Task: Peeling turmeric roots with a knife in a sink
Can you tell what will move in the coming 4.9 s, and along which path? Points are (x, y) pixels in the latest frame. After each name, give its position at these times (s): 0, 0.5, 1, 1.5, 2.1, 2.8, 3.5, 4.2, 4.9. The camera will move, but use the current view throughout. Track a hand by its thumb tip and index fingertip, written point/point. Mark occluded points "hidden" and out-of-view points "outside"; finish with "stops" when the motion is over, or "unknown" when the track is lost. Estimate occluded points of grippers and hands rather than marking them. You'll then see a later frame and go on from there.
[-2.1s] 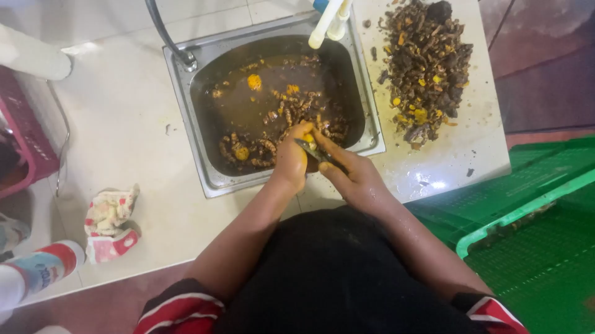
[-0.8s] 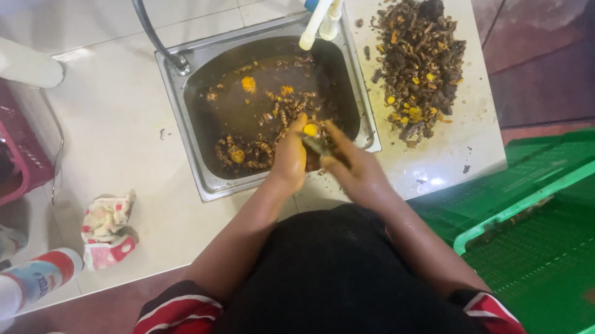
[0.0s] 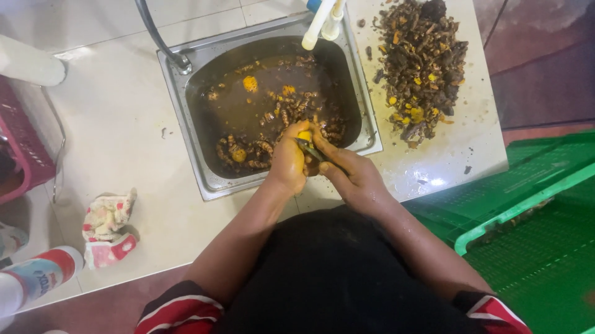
small dark-handled knife: (319, 156) (330, 155) (332, 153) (379, 150) (347, 130) (322, 145) (323, 135) (355, 133) (321, 136)
partly peeled turmeric root: (305, 139) (310, 147) (310, 141) (309, 135) (318, 134) (308, 129) (312, 139) stops
left hand: (306, 121)/(320, 142) (314, 125)/(330, 142) (310, 117)/(326, 133) (294, 103)/(327, 132) (319, 114)/(327, 128) (305, 112)/(304, 108) (309, 118)/(317, 118) (306, 111)/(319, 123) (306, 113)/(321, 125)
right hand: (324, 165)/(318, 141) (330, 164)/(317, 139) (333, 164)/(325, 133) (373, 127)/(375, 101) (347, 136)/(340, 129) (320, 152)/(319, 121) (324, 143)/(323, 130) (355, 136)/(348, 115) (309, 149)/(328, 135)

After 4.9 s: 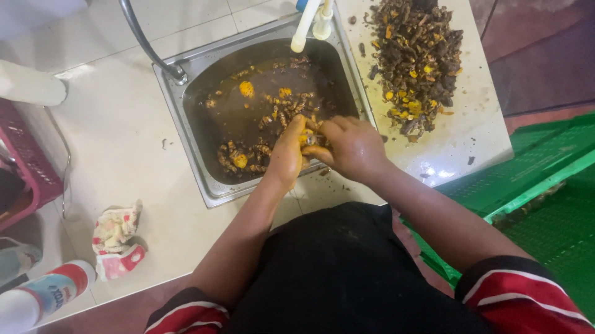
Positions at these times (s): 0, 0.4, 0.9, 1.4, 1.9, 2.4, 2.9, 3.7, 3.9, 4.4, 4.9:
partly peeled turmeric root: (308, 138) (306, 136) (309, 138) (308, 140) (304, 138) (310, 133) (312, 135) (312, 126) (312, 129) (320, 138) (308, 126)
left hand: (301, 116)/(317, 126) (304, 117)/(303, 118) (306, 119)/(317, 135) (300, 124)/(314, 135) (298, 113)/(312, 134) (302, 122)/(314, 132) (299, 114)/(313, 125) (303, 109)/(320, 113) (300, 115)/(319, 118) (311, 127)/(324, 124) (295, 109)/(320, 114)
right hand: (307, 151)/(324, 136) (308, 150)/(322, 144) (309, 150)/(323, 134) (308, 153)/(324, 137) (321, 137)/(326, 136) (309, 151)/(323, 144) (317, 151)/(323, 146) (326, 151)/(323, 122) (322, 149)/(321, 124) (329, 138)/(329, 132) (383, 119)/(392, 96)

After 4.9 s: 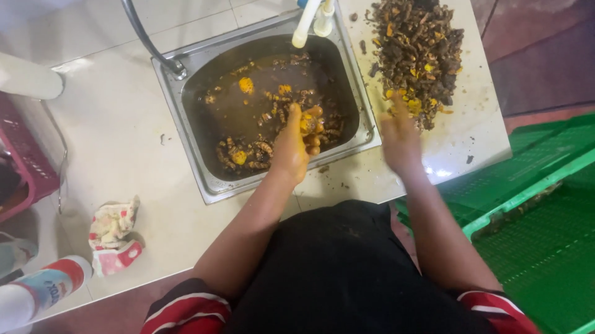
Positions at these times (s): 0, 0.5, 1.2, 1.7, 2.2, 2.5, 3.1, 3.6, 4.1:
small dark-handled knife: (321, 135) (319, 142) (405, 147) (322, 143) (321, 142) (343, 157) (336, 141) (325, 143) (335, 137)
partly peeled turmeric root: (308, 123) (308, 127) (308, 130) (312, 132) (313, 136) (321, 135) (313, 126) (315, 130) (322, 133)
left hand: (295, 106)/(319, 111) (309, 102)/(303, 116) (303, 115)/(320, 120) (307, 117)/(319, 121) (303, 121)/(316, 124) (311, 116)/(319, 113) (296, 103)/(328, 117) (302, 114)/(325, 123) (316, 119)/(328, 117)
right hand: (383, 116)/(392, 94) (320, 149)/(317, 123) (403, 117)/(406, 98) (325, 153)/(320, 123) (322, 148)/(319, 129) (338, 135)/(330, 124) (338, 151)/(333, 122) (326, 151)/(322, 126) (341, 134)/(335, 114)

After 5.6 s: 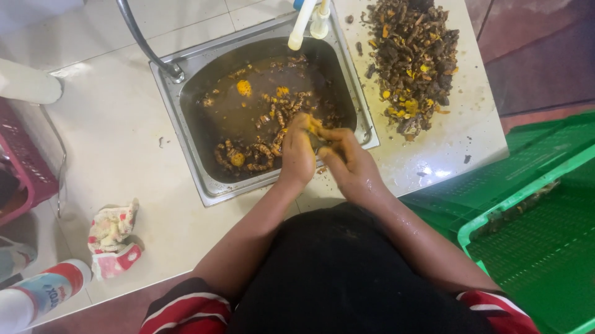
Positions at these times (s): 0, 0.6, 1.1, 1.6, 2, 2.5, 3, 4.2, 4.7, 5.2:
small dark-handled knife: (322, 144) (401, 149) (315, 150) (317, 148) (322, 148) (322, 148) (323, 151) (318, 148) (321, 134) (413, 141)
partly peeled turmeric root: (313, 131) (299, 131) (309, 134) (313, 135) (314, 138) (313, 141) (313, 147) (310, 134) (318, 140) (217, 103)
left hand: (301, 123)/(320, 126) (285, 106)/(308, 121) (311, 106)/(311, 107) (311, 114)/(317, 117) (309, 111)/(321, 128) (314, 110)/(322, 130) (316, 115)/(323, 135) (303, 120)/(312, 113) (318, 130)/(326, 126) (233, 115)/(220, 111)
right hand: (325, 152)/(322, 136) (401, 119)/(416, 95) (319, 160)/(317, 129) (317, 153)/(318, 132) (325, 154)/(321, 133) (326, 154)/(321, 136) (326, 159)/(321, 143) (323, 158)/(320, 135) (326, 142)/(326, 134) (409, 120)/(430, 103)

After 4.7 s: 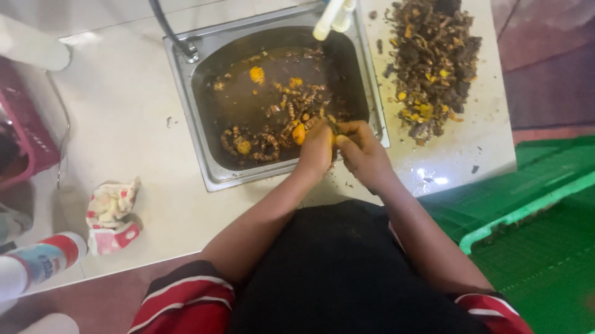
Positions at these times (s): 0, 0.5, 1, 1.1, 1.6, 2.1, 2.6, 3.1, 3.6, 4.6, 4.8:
small dark-handled knife: (336, 129) (426, 146) (393, 149) (393, 145) (329, 136) (336, 141) (338, 148) (340, 145) (339, 148) (330, 142) (327, 142)
partly peeled turmeric root: (330, 135) (230, 88) stops
knobbly brown turmeric root: hidden hidden (293, 111) (298, 103) (326, 115) (330, 126) (330, 132) (326, 139) (327, 139) (323, 126) (321, 126)
left hand: (331, 125)/(339, 122) (245, 102)/(231, 95) (297, 118)/(288, 107) (299, 115)/(294, 97) (318, 103)/(341, 92) (320, 115)/(342, 115) (323, 115)/(345, 120) (320, 118)/(343, 124) (325, 127)/(347, 131) (323, 102)/(332, 111) (314, 104)/(327, 109)
right hand: (340, 138)/(340, 130) (424, 124)/(447, 109) (390, 126)/(394, 111) (387, 126)/(395, 110) (332, 149)/(337, 108) (337, 153)/(342, 119) (338, 159)/(341, 126) (342, 158)/(340, 129) (340, 159)/(339, 134) (333, 155)/(337, 115) (331, 155)/(334, 118)

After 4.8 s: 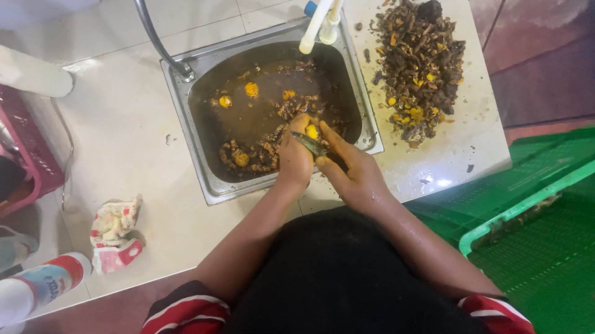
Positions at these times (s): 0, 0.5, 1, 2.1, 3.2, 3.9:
small dark-handled knife: (317, 149) (320, 152) (328, 153) (374, 139) (365, 138) (320, 154)
left hand: (304, 114)/(317, 118) (303, 116)/(319, 131) (316, 119)/(323, 134) (302, 121)/(312, 139) (298, 109)/(326, 138) (310, 113)/(323, 127)
right hand: (321, 162)/(323, 126) (325, 164)/(321, 136) (332, 163)/(322, 132) (363, 135)/(363, 131) (359, 130)/(357, 133) (326, 166)/(322, 131)

